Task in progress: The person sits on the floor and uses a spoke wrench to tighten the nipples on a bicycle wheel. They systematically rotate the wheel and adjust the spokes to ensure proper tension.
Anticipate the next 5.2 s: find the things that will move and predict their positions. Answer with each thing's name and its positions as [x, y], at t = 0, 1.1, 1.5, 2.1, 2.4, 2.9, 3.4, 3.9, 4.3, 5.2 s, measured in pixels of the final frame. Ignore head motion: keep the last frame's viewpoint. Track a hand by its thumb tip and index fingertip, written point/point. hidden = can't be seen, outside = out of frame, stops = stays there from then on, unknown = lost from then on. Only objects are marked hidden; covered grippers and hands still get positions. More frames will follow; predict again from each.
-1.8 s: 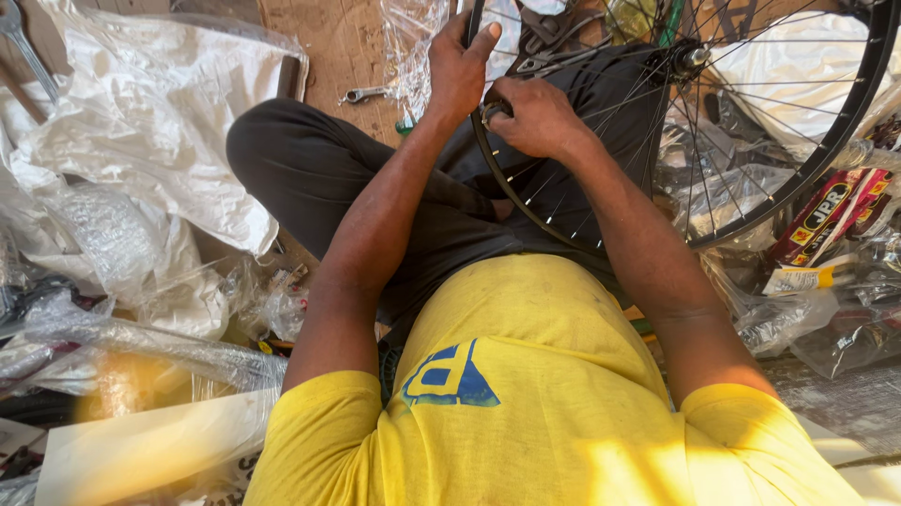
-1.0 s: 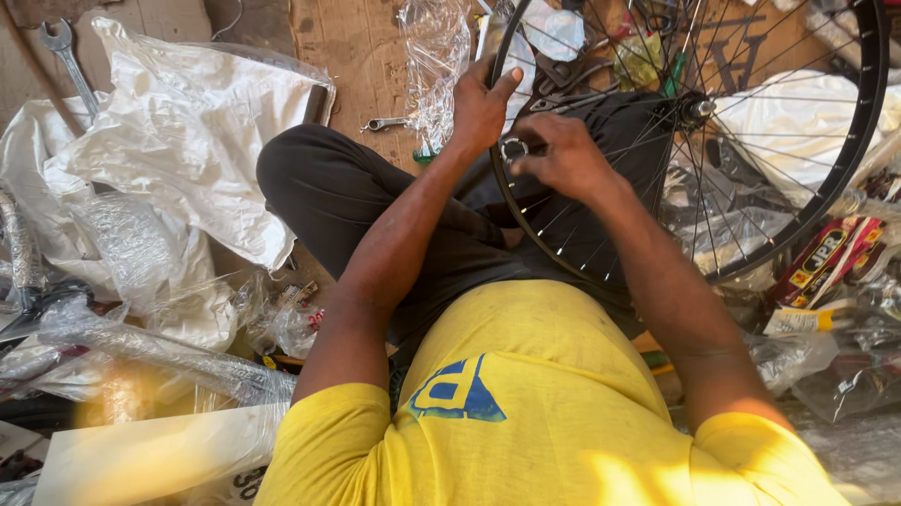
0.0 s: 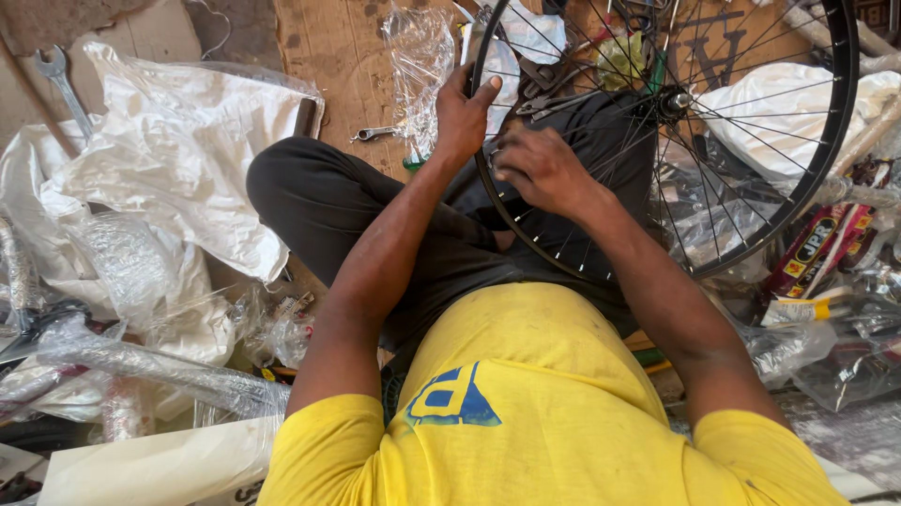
round metal spoke wrench: [497, 152] [500, 160] [492, 151] [498, 151] [508, 154] [498, 138] [497, 155] [496, 157] [495, 153] [512, 169]
left hand: [497, 80]/[486, 64] [501, 85]/[487, 67] [496, 74]/[488, 64] [481, 70]/[486, 64] [488, 71]/[489, 65] [501, 78]/[492, 70] stops
right hand: [502, 174]/[499, 158] [508, 180]/[508, 164] [506, 174]/[502, 154] [508, 157]/[502, 139] [514, 161]/[511, 142] [504, 145]/[508, 131] [502, 159]/[503, 143] [498, 169]/[498, 149] [500, 169]/[502, 145] [520, 175]/[515, 160]

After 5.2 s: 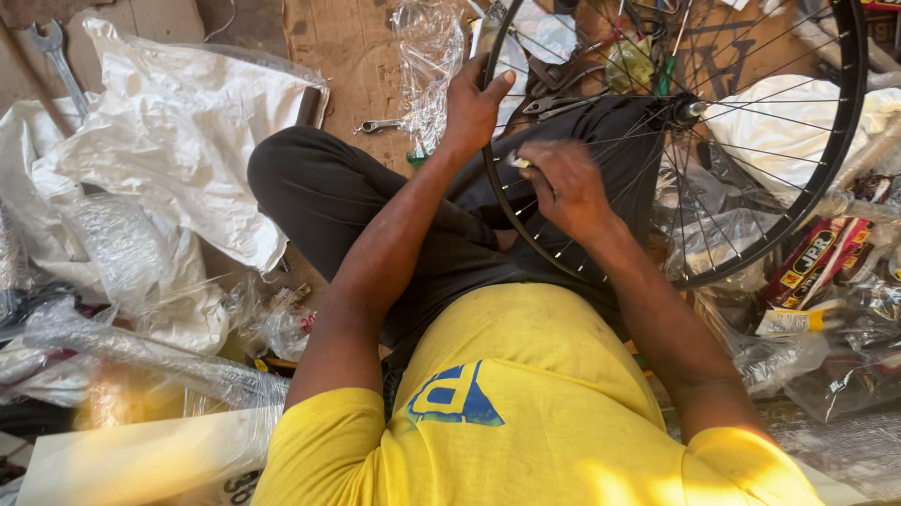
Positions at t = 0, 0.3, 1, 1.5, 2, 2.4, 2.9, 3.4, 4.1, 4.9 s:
round metal spoke wrench: [520, 162] [511, 150] [512, 158] [511, 166] [508, 157] [508, 159] [510, 157] [525, 120] [499, 143] [504, 143]
right hand: [527, 168]/[524, 153] [517, 161]/[512, 147] [514, 179]/[515, 155] [516, 176]/[517, 153] [515, 170]/[512, 147] [511, 177]/[507, 146] [516, 150]/[511, 138] [529, 131]/[527, 113] [508, 152]/[507, 135] [509, 169]/[514, 141]

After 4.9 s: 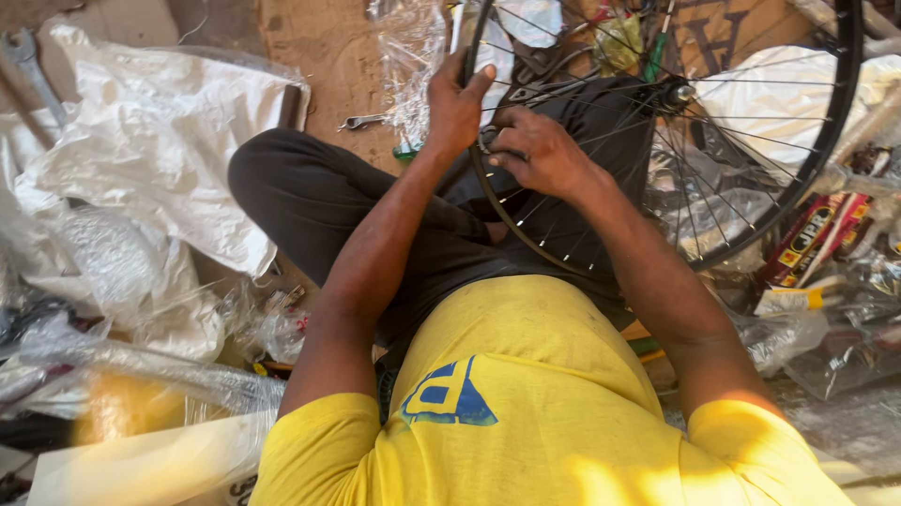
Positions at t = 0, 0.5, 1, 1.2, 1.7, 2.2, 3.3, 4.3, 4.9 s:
round metal spoke wrench: [489, 139] [491, 139] [489, 135] [487, 137] [491, 140] [493, 153] [491, 145] [487, 144] [509, 146]
left hand: [490, 70]/[478, 51] [479, 58]/[482, 66] [467, 61]/[478, 45] [468, 55]/[478, 40] [473, 56]/[484, 59] [481, 53]/[482, 48] [459, 47]/[475, 74] [459, 49]/[469, 75] [479, 57]/[476, 79]
right hand: [495, 165]/[499, 137] [493, 167]/[499, 143] [490, 160]/[488, 133] [486, 155]/[485, 124] [490, 141]/[488, 126] [495, 159]/[492, 140] [502, 148]/[494, 137] [490, 160]/[489, 128] [505, 160]/[514, 140]

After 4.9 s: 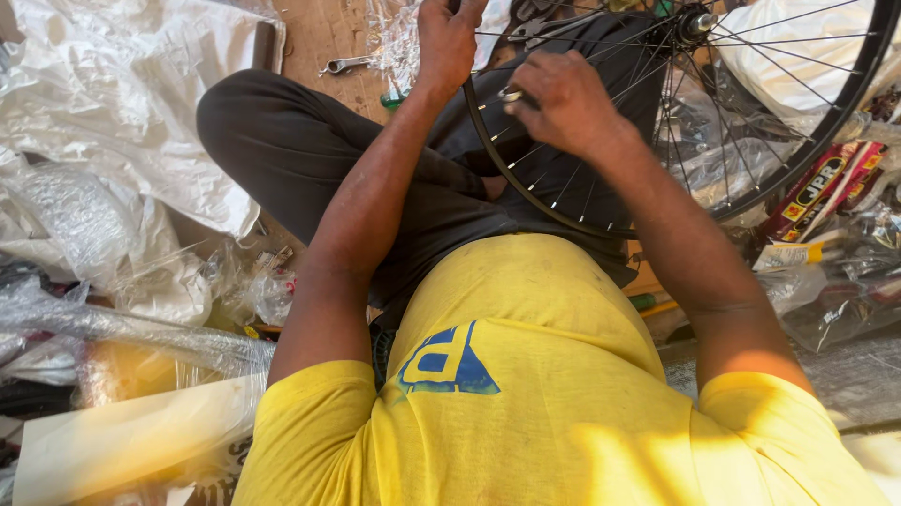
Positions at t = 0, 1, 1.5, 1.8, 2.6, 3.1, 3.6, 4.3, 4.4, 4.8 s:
round metal spoke wrench: [512, 97] [504, 74] [489, 103] [491, 107] [489, 107] [488, 114] [486, 77] [495, 100] [498, 89] [487, 68]
left hand: outside/[476, 19] outside outside outside outside outside [486, 5]/[480, 36] outside outside outside
right hand: [507, 113]/[518, 90] [506, 82]/[507, 65] [490, 115]/[487, 97] [493, 128]/[491, 111] [495, 124]/[493, 98] [499, 120]/[493, 99] [486, 89]/[488, 69] [506, 101]/[510, 89] [505, 88]/[511, 77] [491, 63]/[500, 59]

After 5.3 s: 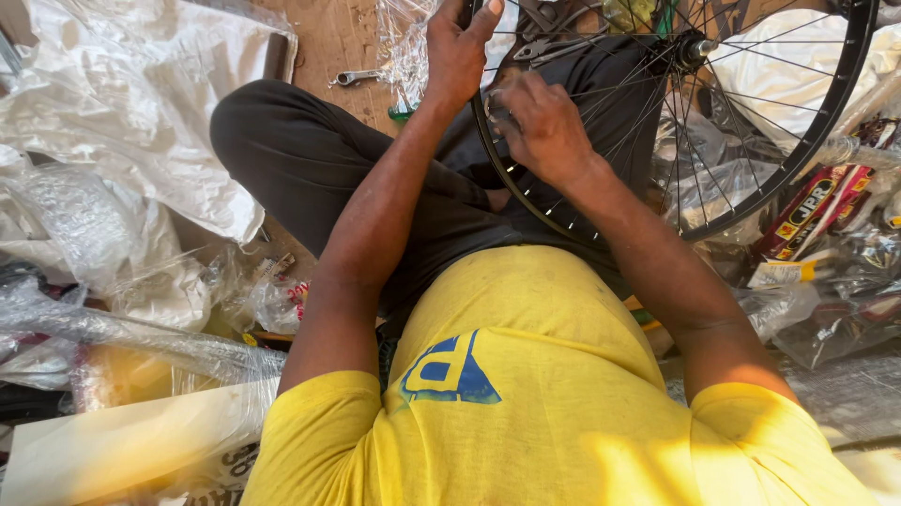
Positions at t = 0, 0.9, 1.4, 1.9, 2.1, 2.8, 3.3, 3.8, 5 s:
round metal spoke wrench: [496, 110] [501, 115] [499, 116] [497, 109] [503, 116] [493, 106] [499, 109] [497, 108] [518, 74]
left hand: [494, 4]/[493, 8] [497, 23]/outside [498, 27]/outside [496, 21]/outside [497, 21]/[487, 9] [496, 9]/[489, 2] [501, 17]/outside [496, 21]/[486, 1] [497, 29]/[488, 14]
right hand: [504, 120]/[501, 100] [510, 126]/[505, 101] [510, 123]/[506, 105] [500, 126]/[501, 99] [501, 129]/[504, 110] [501, 129]/[499, 103] [507, 141]/[507, 119] [503, 142]/[502, 120] [521, 100]/[520, 89]

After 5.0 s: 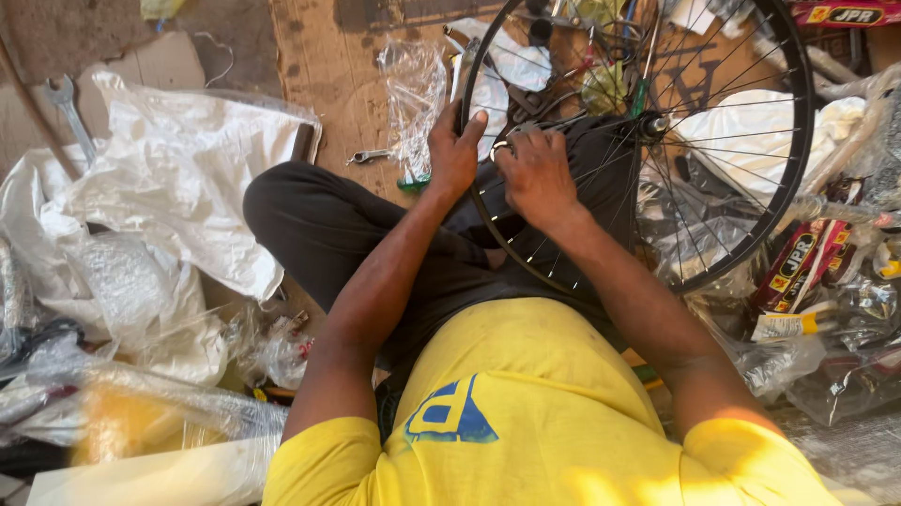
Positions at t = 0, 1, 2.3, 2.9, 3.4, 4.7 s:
round metal spoke wrench: [501, 152] [490, 180] [486, 174] [493, 169] [489, 173] hidden
left hand: [483, 118]/[475, 106] [490, 113]/[480, 97] [470, 102]/[475, 97] [460, 106]/[474, 113] [459, 104]/[474, 98] [473, 100]/[473, 94]
right hand: [506, 172]/[504, 164] [494, 200]/[490, 162] [491, 185]/[489, 175] [501, 176]/[497, 168] [487, 180]/[493, 165] [478, 175]/[484, 172]

